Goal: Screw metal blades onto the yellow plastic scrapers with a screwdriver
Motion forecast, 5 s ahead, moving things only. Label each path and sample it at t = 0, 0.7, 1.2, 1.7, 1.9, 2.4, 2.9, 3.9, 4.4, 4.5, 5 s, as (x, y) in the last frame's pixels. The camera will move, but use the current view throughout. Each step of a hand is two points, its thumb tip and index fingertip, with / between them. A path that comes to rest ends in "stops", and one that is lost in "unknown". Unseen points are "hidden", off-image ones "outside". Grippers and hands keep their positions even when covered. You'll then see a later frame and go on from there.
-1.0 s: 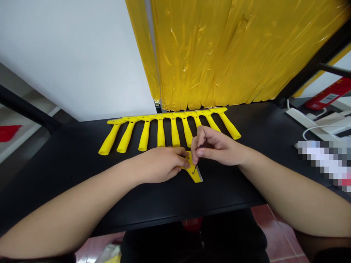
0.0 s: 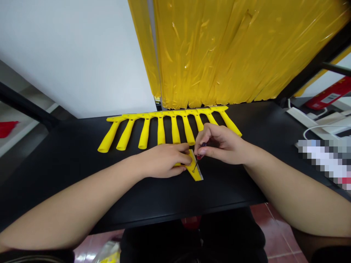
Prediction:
yellow plastic scraper: (190, 165) (188, 166) (181, 163) (185, 164) (184, 166) (186, 165) (185, 165) (184, 163) stops
small screwdriver: (199, 156) (200, 163) (204, 168) (206, 159) (202, 158) (200, 161) (204, 158) (205, 155) (204, 153) (201, 153) (208, 147)
left hand: (185, 169)/(188, 170) (185, 170)/(191, 169) (186, 170)/(193, 171) (186, 169)/(194, 169) (185, 170)/(193, 168) (184, 169)/(191, 168) (185, 169)/(192, 167) (185, 169)/(194, 163) unknown
right hand: (200, 154)/(205, 150) (199, 167)/(206, 161) (203, 160)/(198, 175) (203, 145)/(199, 164) (203, 149)/(201, 154) (202, 147)/(201, 156) (204, 144)/(203, 164) (205, 141)/(197, 155) (207, 146)/(196, 150) (204, 149)/(201, 151) (218, 126)/(204, 136)

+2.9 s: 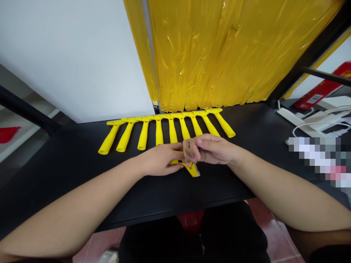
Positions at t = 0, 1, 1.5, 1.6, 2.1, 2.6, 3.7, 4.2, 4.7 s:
yellow plastic scraper: (182, 163) (181, 161) (181, 160) (181, 160) (182, 159) (183, 151) (167, 140) (167, 138) (171, 138)
small screwdriver: (197, 152) (199, 149) (197, 148) (195, 148) (201, 142) (199, 136) (197, 143) (194, 154) (196, 149)
metal scraper blade: (197, 170) (198, 171) (198, 170) (198, 170) (198, 168) (198, 168) (196, 162) (201, 170) (203, 162)
right hand: (197, 140)/(197, 158) (197, 136)/(191, 150) (199, 140)/(190, 145) (197, 143)/(195, 147) (208, 122)/(198, 132) (188, 145)/(190, 137) (188, 149)/(189, 149) (189, 163)/(188, 161) (189, 138)/(188, 139)

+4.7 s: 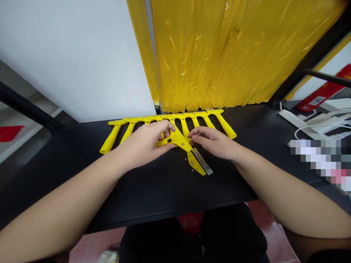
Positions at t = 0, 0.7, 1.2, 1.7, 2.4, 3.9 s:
yellow plastic scraper: (172, 139) (175, 146) (167, 158) (164, 163) stops
small screwdriver: (197, 150) (199, 142) (200, 145) (199, 160) (200, 158) (201, 153)
left hand: (173, 145)/(172, 135) (176, 150)/(178, 141) (164, 163)/(170, 154) (158, 169)/(164, 162) stops
right hand: (191, 139)/(189, 141) (185, 154)/(185, 144) (193, 155)/(192, 155) (195, 170)/(192, 170) (198, 164)/(196, 167) (196, 159)/(194, 162)

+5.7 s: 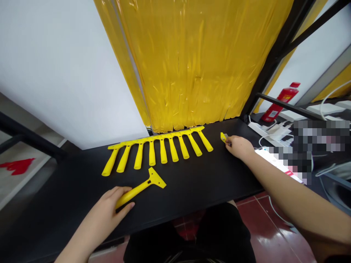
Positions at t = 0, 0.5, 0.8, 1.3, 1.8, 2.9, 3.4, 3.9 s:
yellow plastic scraper: (138, 190) (148, 177) (183, 154) (210, 130) (207, 130) (211, 137) stops
yellow clamp plate: (223, 137) (220, 135) (220, 135) hidden hidden (222, 136) (216, 134) hidden
metal scraper blade: (227, 137) (224, 136) (224, 136) hidden hidden (226, 135) (220, 134) hidden
left hand: (133, 201)/(132, 192) (145, 196)/(143, 185) (190, 183)/(190, 164) (177, 175)/(183, 158) (172, 175)/(179, 171) (172, 176)/(177, 174) stops
right hand: (227, 144)/(226, 145) (201, 165)/(199, 165) (186, 171)/(187, 166) (213, 135)/(215, 134) (212, 136)/(214, 135) (227, 137)/(228, 136) (223, 138)/(223, 136) (213, 134)/(215, 133)

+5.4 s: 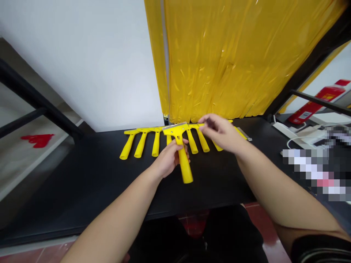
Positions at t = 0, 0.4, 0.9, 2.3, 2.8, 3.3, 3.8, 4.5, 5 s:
small screwdriver: (211, 127) (211, 127) (207, 138) (201, 145) (200, 145) (201, 146) (199, 147) stops
yellow plastic scraper: (182, 150) (187, 160) (192, 170) stops
left hand: (183, 146)/(187, 142) (192, 167)/(189, 160) (190, 173)/(193, 167) stops
right hand: (199, 131)/(199, 126) (213, 120)/(210, 118) (205, 136)/(207, 132) (194, 150)/(202, 145) (197, 149)/(201, 141) (199, 145)/(202, 140) (199, 146)/(196, 142) (201, 136)/(202, 138) (200, 133)/(201, 138)

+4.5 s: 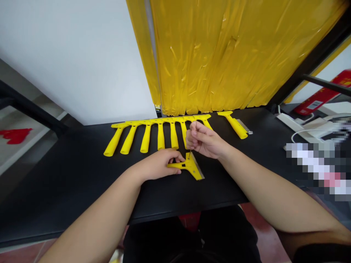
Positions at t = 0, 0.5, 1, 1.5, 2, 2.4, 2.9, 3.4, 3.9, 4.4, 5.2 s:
small screwdriver: (191, 147) (190, 147) (191, 149) (190, 154) (191, 149) (191, 150) (191, 147) (206, 153) (201, 168) (199, 166) (197, 173)
right hand: (191, 132)/(194, 133) (191, 128)/(193, 133) (192, 132)/(193, 135) (188, 135)/(190, 137) (191, 134)/(193, 138) (191, 134)/(192, 138) (191, 132)/(193, 138) (207, 133)/(213, 140) (208, 151)/(213, 158) (201, 160)/(202, 160) (206, 162)/(211, 161)

